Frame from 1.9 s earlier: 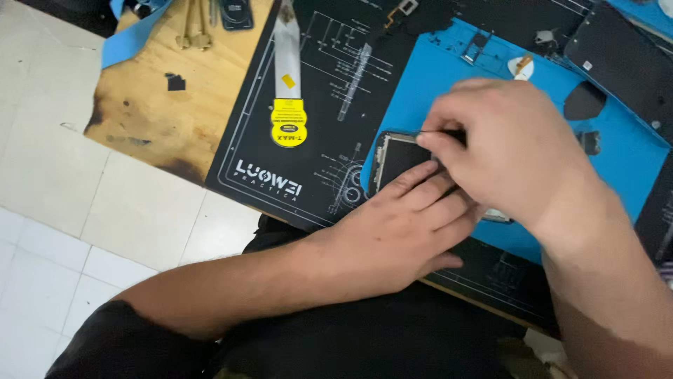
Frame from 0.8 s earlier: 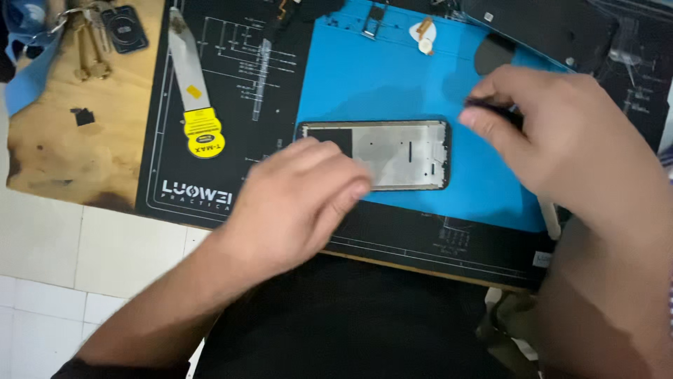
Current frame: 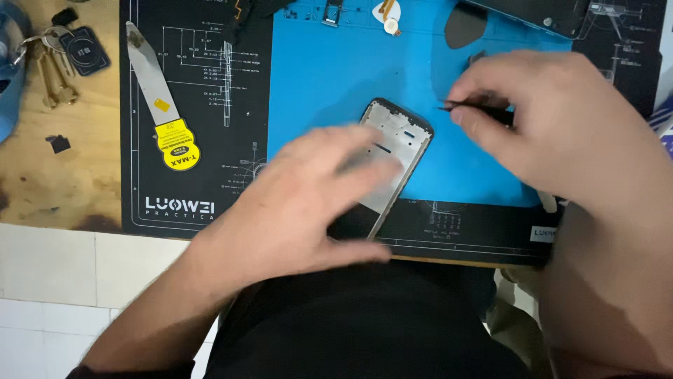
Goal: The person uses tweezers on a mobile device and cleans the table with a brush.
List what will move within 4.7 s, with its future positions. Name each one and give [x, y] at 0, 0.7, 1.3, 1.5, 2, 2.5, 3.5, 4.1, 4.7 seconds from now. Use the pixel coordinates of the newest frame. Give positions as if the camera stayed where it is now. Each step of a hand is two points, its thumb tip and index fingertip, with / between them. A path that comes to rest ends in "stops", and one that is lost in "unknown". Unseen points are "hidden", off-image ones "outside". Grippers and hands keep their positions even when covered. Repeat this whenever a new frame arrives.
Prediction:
black tweezers: [488, 111] [466, 99] [465, 102] [466, 101] [462, 106] [451, 102] [452, 102] [422, 97] [421, 89]
left hand: [388, 255]/[393, 167] [411, 269]/[412, 170] [410, 272]/[412, 168] [411, 272]/[413, 166] [410, 271]/[413, 168] [409, 268]/[410, 168] stops
right hand: [460, 116]/[453, 95] [440, 100]/[435, 88] [437, 102]/[434, 92] [438, 102]/[435, 91] [436, 104]/[436, 96] [426, 98]/[427, 103] [420, 105]/[424, 92] [404, 93]/[407, 97] [400, 83]/[402, 92]

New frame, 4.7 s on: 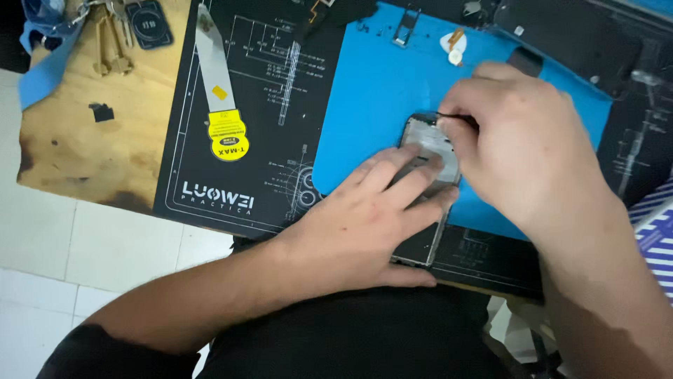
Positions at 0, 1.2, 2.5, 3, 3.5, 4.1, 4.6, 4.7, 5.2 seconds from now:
smartphone frame with silver plate: [420, 189] [420, 189] [420, 189] [399, 170] [411, 181] [410, 231] [415, 252] [415, 256] [324, 168]
black tweezers: [470, 121] [519, 119] hidden hidden hidden [563, 143] [561, 153] [569, 153] [575, 173]
white and gray toothbrush: hidden hidden hidden hidden hidden [541, 187] [545, 144] [557, 141] [562, 146]
left hand: [435, 286]/[454, 193] [436, 288]/[455, 196] [422, 245]/[405, 136] [432, 227]/[410, 105] [401, 226]/[439, 125] [384, 263]/[454, 233] [390, 282]/[445, 259] [386, 289]/[441, 263] [313, 231]/[314, 159]
right hand: [451, 111]/[449, 120] [489, 115]/[487, 111] [522, 111]/[499, 121] [518, 116]/[505, 121] [538, 106]/[535, 127] [513, 180]/[563, 187] [528, 158]/[527, 131] [542, 139]/[543, 125] [553, 169]/[563, 111]

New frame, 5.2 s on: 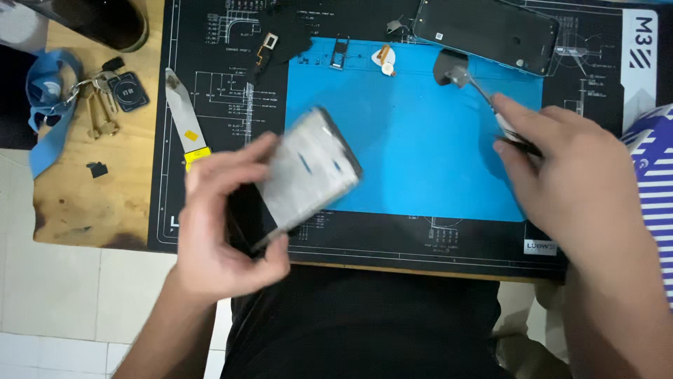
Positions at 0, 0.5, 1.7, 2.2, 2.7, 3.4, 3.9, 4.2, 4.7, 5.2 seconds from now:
smartphone frame with silver plate: [284, 181] [261, 161] [221, 161] [200, 161] [196, 167] [278, 170] [280, 166] [276, 169] [281, 169] [284, 169]
black tweezers: [524, 146] [504, 147] hidden hidden hidden hidden [461, 279] [438, 285] hidden hidden
white and gray toothbrush: [505, 124] [485, 124] [384, 210] [365, 208] [374, 164] [465, 214] [434, 244] [423, 240] [536, 165] [505, 192]
left hand: [281, 238]/[265, 172] [264, 216]/[223, 157] [245, 222]/[170, 159] [231, 220]/[138, 167] [228, 230]/[140, 182] [284, 229]/[244, 170] [284, 222]/[253, 167] [285, 225]/[249, 174] [287, 225]/[251, 176] [288, 226]/[254, 177]
right hand: [503, 146]/[499, 92] [484, 145]/[471, 94] [393, 230]/[357, 200] [374, 228]/[323, 197] [381, 184]/[341, 165] [475, 248]/[446, 186] [446, 276]/[404, 216] [429, 273]/[388, 218] [532, 186]/[524, 135] [508, 224]/[492, 154]

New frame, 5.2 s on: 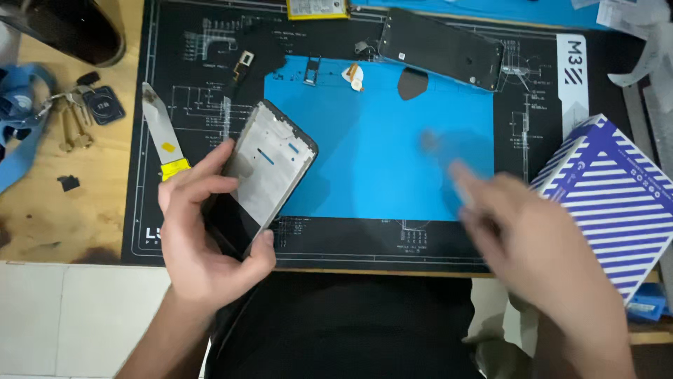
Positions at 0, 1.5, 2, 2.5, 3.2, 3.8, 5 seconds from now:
smartphone frame with silver plate: [263, 179] [191, 166] [198, 161] [240, 156] [289, 172] [327, 179] [290, 159]
black tweezers: hidden [418, 210] [439, 302] [453, 311] [473, 324] hidden hidden
white and gray toothbrush: [467, 196] [392, 177] [400, 267] [422, 254] [442, 276] [467, 265] [424, 200]
left hand: [267, 233]/[233, 187] [208, 250]/[134, 200] [214, 231]/[147, 182] [246, 228]/[194, 177] [284, 232]/[262, 178] [315, 231]/[313, 179] [280, 213]/[273, 156]
right hand: [472, 225]/[453, 162] [397, 197]/[379, 153] [424, 302]/[371, 252] [452, 255]/[429, 207] [450, 314]/[421, 256] [470, 304]/[450, 238] [424, 221]/[412, 177]

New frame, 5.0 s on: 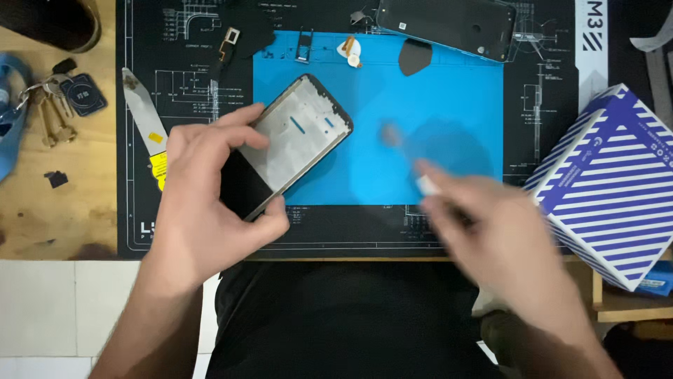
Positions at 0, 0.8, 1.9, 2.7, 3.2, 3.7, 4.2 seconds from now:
smartphone frame with silver plate: [284, 147] [259, 129] [209, 109] [144, 97] [157, 100] [173, 105] [185, 106]
white and gray toothbrush: [428, 186] [448, 137] [385, 108] [338, 128] [350, 133] [434, 160] [404, 238]
left hand: [276, 205]/[265, 146] [266, 191]/[223, 123] [234, 175]/[159, 133] [195, 174]/[112, 140] [203, 177]/[126, 140] [215, 177]/[142, 135] [227, 181]/[150, 136]
right hand: [428, 208]/[415, 162] [446, 153]/[441, 115] [384, 126]/[366, 86] [340, 145]/[310, 114] [355, 151]/[323, 118] [439, 186]/[422, 128] [423, 278]/[381, 227]

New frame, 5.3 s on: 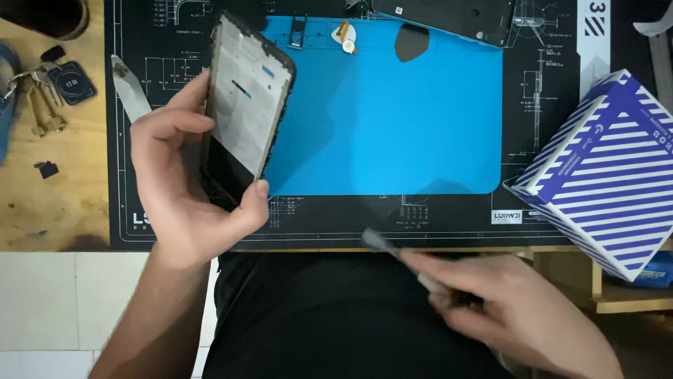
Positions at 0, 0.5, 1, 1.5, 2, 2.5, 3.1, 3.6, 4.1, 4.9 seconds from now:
smartphone frame with silver plate: [245, 114] [251, 117] [251, 118] [286, 127] [311, 143] [324, 148] [325, 122] [333, 140] [333, 155] [347, 159]
black tweezers: hidden hidden hidden hidden hidden [425, 112] [436, 89] [423, 108] [414, 106] [412, 101]
white and gray toothbrush: [431, 281] [473, 193] [479, 187] [376, 262] [465, 135] [444, 104] [471, 90] stops
left hand: [261, 183]/[204, 122] [267, 188]/[209, 123] [269, 187]/[213, 124] [286, 194]/[260, 126] [298, 190]/[324, 130] [322, 189]/[335, 132] [322, 164]/[316, 110] [336, 187]/[325, 125] [329, 246]/[354, 185] [367, 252]/[371, 167]
right hand: [442, 309]/[403, 245] [473, 227]/[459, 153] [480, 216]/[460, 154] [389, 311]/[335, 255] [464, 162]/[467, 112] [418, 118]/[407, 96] [422, 90]/[422, 80] [402, 110]/[405, 108] [397, 107]/[399, 107] [395, 100]/[400, 106]

